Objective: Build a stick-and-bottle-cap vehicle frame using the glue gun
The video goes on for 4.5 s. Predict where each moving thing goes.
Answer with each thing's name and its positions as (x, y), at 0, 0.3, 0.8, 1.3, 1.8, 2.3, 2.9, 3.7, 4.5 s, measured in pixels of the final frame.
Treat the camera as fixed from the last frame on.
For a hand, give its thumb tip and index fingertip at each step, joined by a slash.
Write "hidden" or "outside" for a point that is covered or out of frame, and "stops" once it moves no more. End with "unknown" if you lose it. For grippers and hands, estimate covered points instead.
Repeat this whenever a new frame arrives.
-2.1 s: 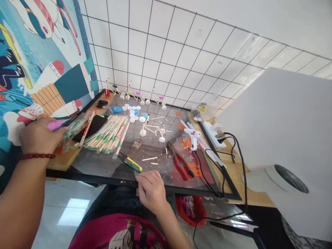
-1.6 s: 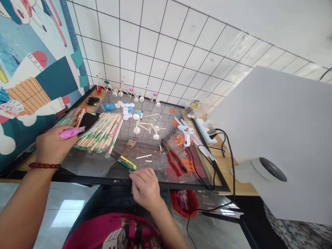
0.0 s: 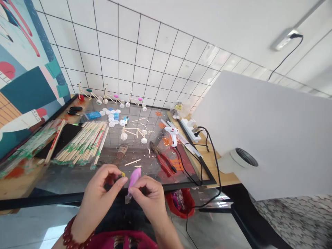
small plastic bag of pink clay: (134, 181) (133, 176) (132, 180) (131, 178) (128, 178) (131, 185) (131, 185) (132, 186) (134, 193)
left hand: (127, 177)/(122, 174) (135, 186)/(131, 191) (133, 188)/(131, 187) (130, 187)/(129, 189) (122, 184)/(123, 189) (124, 185)/(124, 190) (125, 183)/(124, 183) (125, 191)/(133, 185) (123, 188)/(132, 183)
right hand: (129, 188)/(132, 195) (130, 189)/(130, 195) (129, 190)/(130, 198) (127, 190)/(128, 196) (137, 184)/(138, 193) (125, 197)/(130, 174) (136, 186)/(131, 183) (134, 186)/(131, 185) (131, 199)/(128, 189)

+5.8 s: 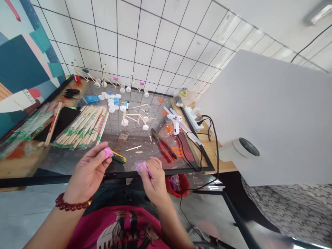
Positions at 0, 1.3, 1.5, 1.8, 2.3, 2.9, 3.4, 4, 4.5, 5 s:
small plastic bag of pink clay: (142, 167) (129, 181) (133, 179) (129, 179) (130, 178) (138, 173) (136, 174) (128, 163) (133, 154) (135, 146)
small lump of pink clay: (108, 153) (115, 172) (121, 179) (118, 175) (116, 177) (121, 166) (125, 166) (118, 169) (120, 162) (120, 156)
left hand: (111, 154)/(110, 146) (130, 167)/(130, 172) (138, 179)/(134, 179) (136, 176)/(132, 177) (132, 171)/(132, 181) (127, 161)/(127, 159) (131, 169)/(134, 158) (130, 165)/(127, 174) (129, 159)/(127, 168) (124, 156)/(127, 152)
right hand: (141, 168)/(139, 176) (133, 172)/(138, 180) (139, 167)/(140, 178) (135, 169)/(137, 173) (134, 170)/(136, 177) (147, 163)/(148, 170) (142, 167)/(144, 174) (133, 170)/(130, 171) (133, 164)/(131, 163) (136, 161)/(133, 158)

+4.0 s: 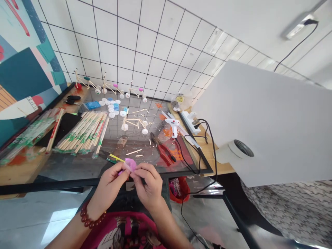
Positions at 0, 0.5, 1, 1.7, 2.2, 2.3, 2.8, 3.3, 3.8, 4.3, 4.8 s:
small plastic bag of pink clay: (130, 165) (134, 157) (136, 150) (136, 150) (136, 150) (136, 150) (136, 150) (135, 159) (138, 162) (132, 163) (137, 160)
small lump of pink clay: (120, 172) (122, 166) (121, 160) (129, 174) (125, 201) (123, 178) (111, 169) (119, 175) (119, 173) (125, 180) (126, 179)
left hand: (132, 168)/(129, 177) (131, 162)/(128, 171) (125, 160)/(128, 156) (133, 172)/(133, 173) (129, 189)/(128, 188) (121, 176)/(124, 169) (122, 165)/(121, 167) (132, 169)/(131, 172) (133, 169)/(131, 175) (135, 173)/(134, 181) (136, 173)/(136, 180)
right hand: (134, 173)/(132, 174) (134, 167)/(132, 167) (137, 164)/(134, 162) (137, 173)/(131, 172) (148, 159)/(146, 161) (150, 157)/(147, 155) (134, 163)/(133, 161) (135, 173)/(133, 175) (137, 173)/(136, 177) (142, 171)/(139, 168) (142, 176)/(135, 171)

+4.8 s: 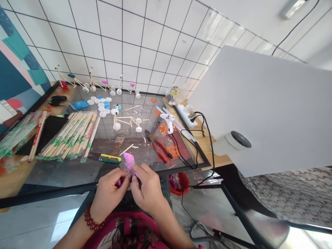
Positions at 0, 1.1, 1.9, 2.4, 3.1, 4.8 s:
small plastic bag of pink clay: (129, 162) (124, 164) (123, 168) (133, 165) (125, 186) (10, 156)
small lump of pink clay: (119, 183) (117, 181) (114, 184) (112, 178) (107, 182) (66, 180)
left hand: (129, 176)/(129, 182) (128, 175)/(127, 183) (126, 179)/(125, 188) (125, 174)/(123, 168) (124, 176)/(127, 179) (75, 164)/(85, 156)
right hand: (135, 178)/(127, 173) (133, 172)/(130, 170) (131, 177)/(128, 173) (133, 181)/(125, 178) (131, 179)/(132, 174) (140, 162)/(136, 161)

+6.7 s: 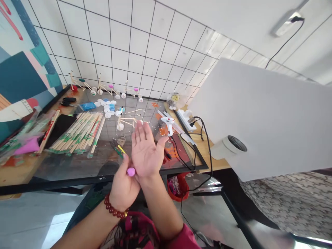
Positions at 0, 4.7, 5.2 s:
left hand: (128, 150)/(141, 144) (107, 151)/(127, 140) (101, 151)/(122, 139)
right hand: (149, 137)/(142, 120) (113, 161)/(137, 130) (90, 209)/(119, 144)

